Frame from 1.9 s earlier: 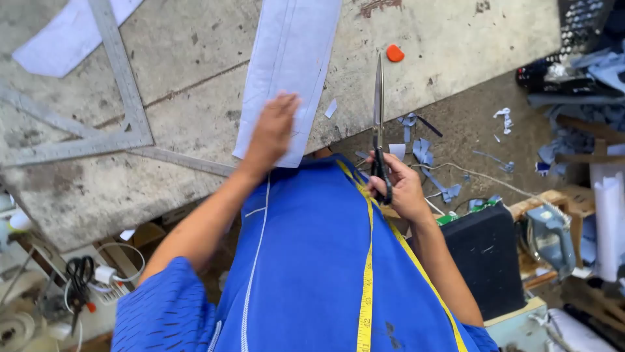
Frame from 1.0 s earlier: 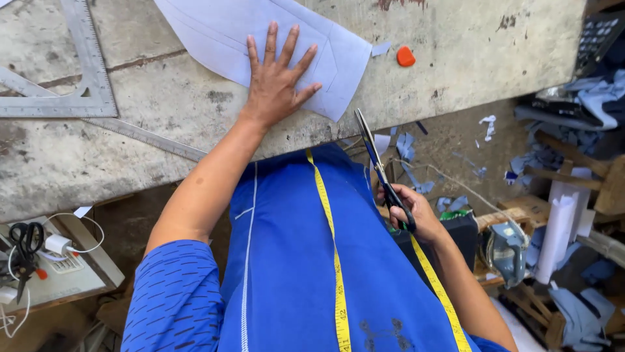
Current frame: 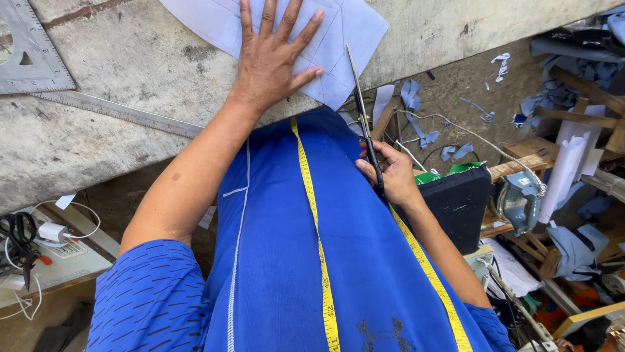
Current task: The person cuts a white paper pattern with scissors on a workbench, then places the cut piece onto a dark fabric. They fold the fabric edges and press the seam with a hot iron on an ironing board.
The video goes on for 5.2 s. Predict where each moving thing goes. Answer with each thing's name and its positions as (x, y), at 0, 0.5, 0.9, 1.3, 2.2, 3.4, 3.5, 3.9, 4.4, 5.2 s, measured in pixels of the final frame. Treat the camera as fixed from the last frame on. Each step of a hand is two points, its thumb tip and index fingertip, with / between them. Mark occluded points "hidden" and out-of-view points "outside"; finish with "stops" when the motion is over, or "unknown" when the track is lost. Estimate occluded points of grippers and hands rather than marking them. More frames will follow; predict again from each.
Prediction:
black-handled tailor scissors: (363, 122) (366, 137) (360, 128) (353, 107) (352, 94) (345, 117) (344, 114) (345, 114) (341, 99) (341, 88)
white paper pattern with pencil lines: (273, 29) (275, 31) (275, 30) (272, 28) (261, 16) (266, 9) (265, 8) (265, 9) (262, 4) outside
left hand: (325, 71)/(324, 11) (325, 70)/(324, 10) (325, 69)/(324, 11) (324, 71)/(324, 12) (321, 74)/(324, 11) (307, 43)/outside (307, 41)/outside (306, 41)/outside (307, 41)/outside outside
right hand: (357, 163)/(360, 147) (373, 177)/(360, 159) (355, 165)/(355, 153) (345, 151)/(348, 134) (341, 131)/(343, 119) (345, 158)/(342, 140) (342, 156)/(340, 137) (341, 154)/(342, 140) (335, 139)/(338, 127) (334, 130)/(338, 120)

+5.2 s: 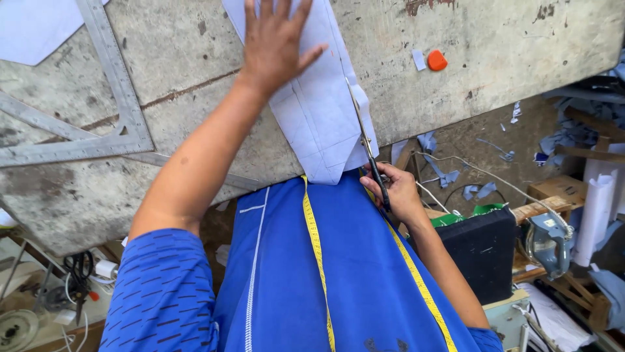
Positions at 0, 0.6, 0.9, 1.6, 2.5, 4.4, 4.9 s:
black-handled tailor scissors: (366, 145) (365, 140) (373, 156) (369, 153) (354, 122) (349, 85) (342, 62)
white paper pattern with pencil lines: (293, 57) (295, 47) (291, 43) (285, 40) (287, 46) (288, 27) (284, 19)
left hand: (328, 45)/outside (317, 52)/outside (315, 54)/outside (340, 74)/(322, 6) (322, 55)/(326, 14) outside outside
right hand: (361, 179)/(363, 170) (361, 175)/(361, 159) (377, 192)/(370, 180) (372, 189)/(367, 175) (348, 160)/(351, 144) (343, 127)/(345, 118) (336, 107)/(338, 97)

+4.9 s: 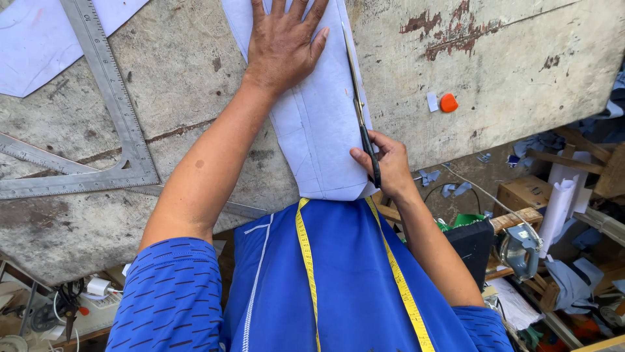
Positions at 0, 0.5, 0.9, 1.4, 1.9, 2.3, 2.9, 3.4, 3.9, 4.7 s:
black-handled tailor scissors: (358, 106) (355, 91) (356, 80) (354, 80) (350, 62) (345, 48) (339, 31) (338, 8) (358, 85) (374, 172)
white paper pattern with pencil lines: (303, 61) (299, 52) (297, 45) (290, 40) (286, 33) (283, 33) (282, 30) (283, 25) (290, 65) (309, 112)
left hand: (328, 31)/outside (327, 29)/outside (326, 29)/outside outside outside outside outside outside (323, 17)/outside (340, 122)/(348, 72)
right hand: (352, 152)/(352, 138) (346, 135)/(348, 122) (347, 125)/(350, 116) (346, 122)/(349, 112) (343, 107)/(346, 98) (337, 94)/(341, 89) (332, 77)/(335, 72) (330, 60)/(335, 56) (345, 125)/(351, 120) (378, 205)/(370, 195)

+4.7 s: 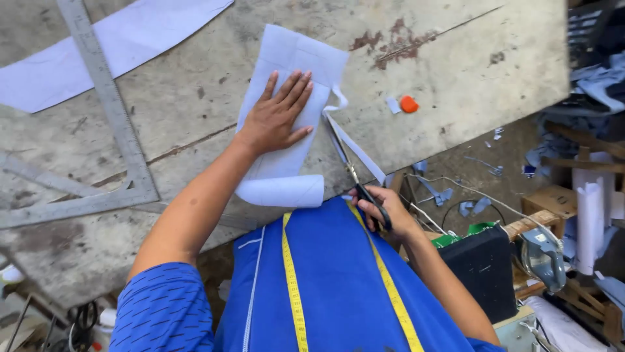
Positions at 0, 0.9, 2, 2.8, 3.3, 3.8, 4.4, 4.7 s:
black-handled tailor scissors: (351, 170) (348, 159) (350, 132) (342, 116) (347, 121) (352, 173) (359, 149) (359, 141)
white paper pattern with pencil lines: (283, 122) (283, 117) (282, 116) (280, 114) (284, 116) (259, 111) (258, 118) (258, 118)
left hand: (313, 128)/(313, 84) (309, 120)/(317, 92) (307, 117)/(318, 93) (307, 119)/(319, 94) (294, 116)/(295, 90) (320, 98)/(317, 74) (311, 125)/(327, 99) (310, 125)/(326, 99)
right hand: (356, 200)/(350, 193) (355, 192)/(348, 183) (347, 165)/(347, 156) (341, 151)/(341, 144) (350, 154)/(347, 147) (356, 205)/(349, 194) (357, 183)/(356, 171) (358, 176)/(357, 164)

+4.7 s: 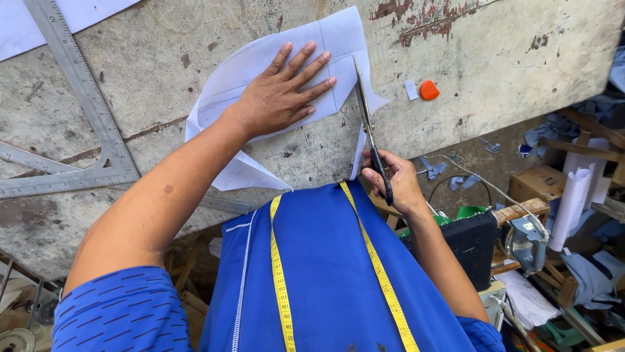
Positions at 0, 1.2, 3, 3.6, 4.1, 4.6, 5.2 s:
black-handled tailor scissors: (368, 130) (365, 114) (387, 235) (315, 205) (329, 211) (329, 235) (326, 235)
white paper pattern with pencil lines: (256, 96) (256, 92) (282, 53) (309, 77) (332, 99) (324, 102) (322, 99)
left hand: (315, 108)/(337, 80) (314, 111)/(336, 83) (293, 76)/(300, 44) unknown
right hand: (364, 170)/(362, 154) (358, 153)/(357, 142) (365, 266)/(368, 249) (305, 241)/(307, 227) (315, 248)/(320, 228) (320, 273)/(321, 249) (319, 273)/(319, 248)

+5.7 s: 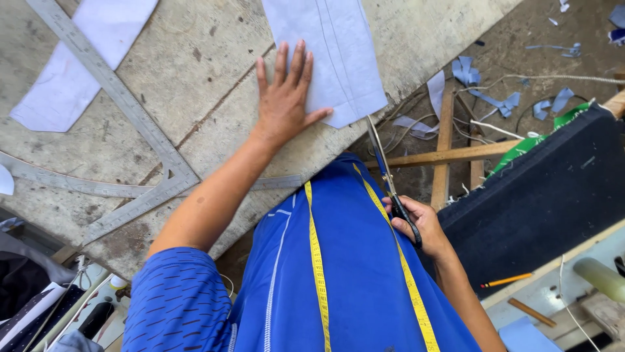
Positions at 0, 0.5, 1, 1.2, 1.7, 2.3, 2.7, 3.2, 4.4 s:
black-handled tailor scissors: (388, 180) (384, 154) (385, 157) (381, 156) (379, 157) (378, 174) (380, 174) (381, 178) (372, 164)
white paper pattern with pencil lines: (320, 41) (313, 35) (312, 26) (314, 30) (308, 27) (332, 47) (329, 54) (332, 55) (339, 77)
left hand: (335, 112)/(310, 51) (327, 77)/(325, 47) outside outside (322, 74)/(313, 40) (314, 44)/outside (330, 92)/(328, 41) (330, 92)/(330, 42) (328, 97)/(324, 48)
right hand: (392, 220)/(383, 201) (384, 188)/(379, 175) (382, 194)/(379, 183) (380, 194)/(377, 183) (377, 195)/(375, 182) (381, 213)/(377, 199) (383, 212)/(378, 199) (385, 217)/(383, 211) (372, 200)/(370, 187)

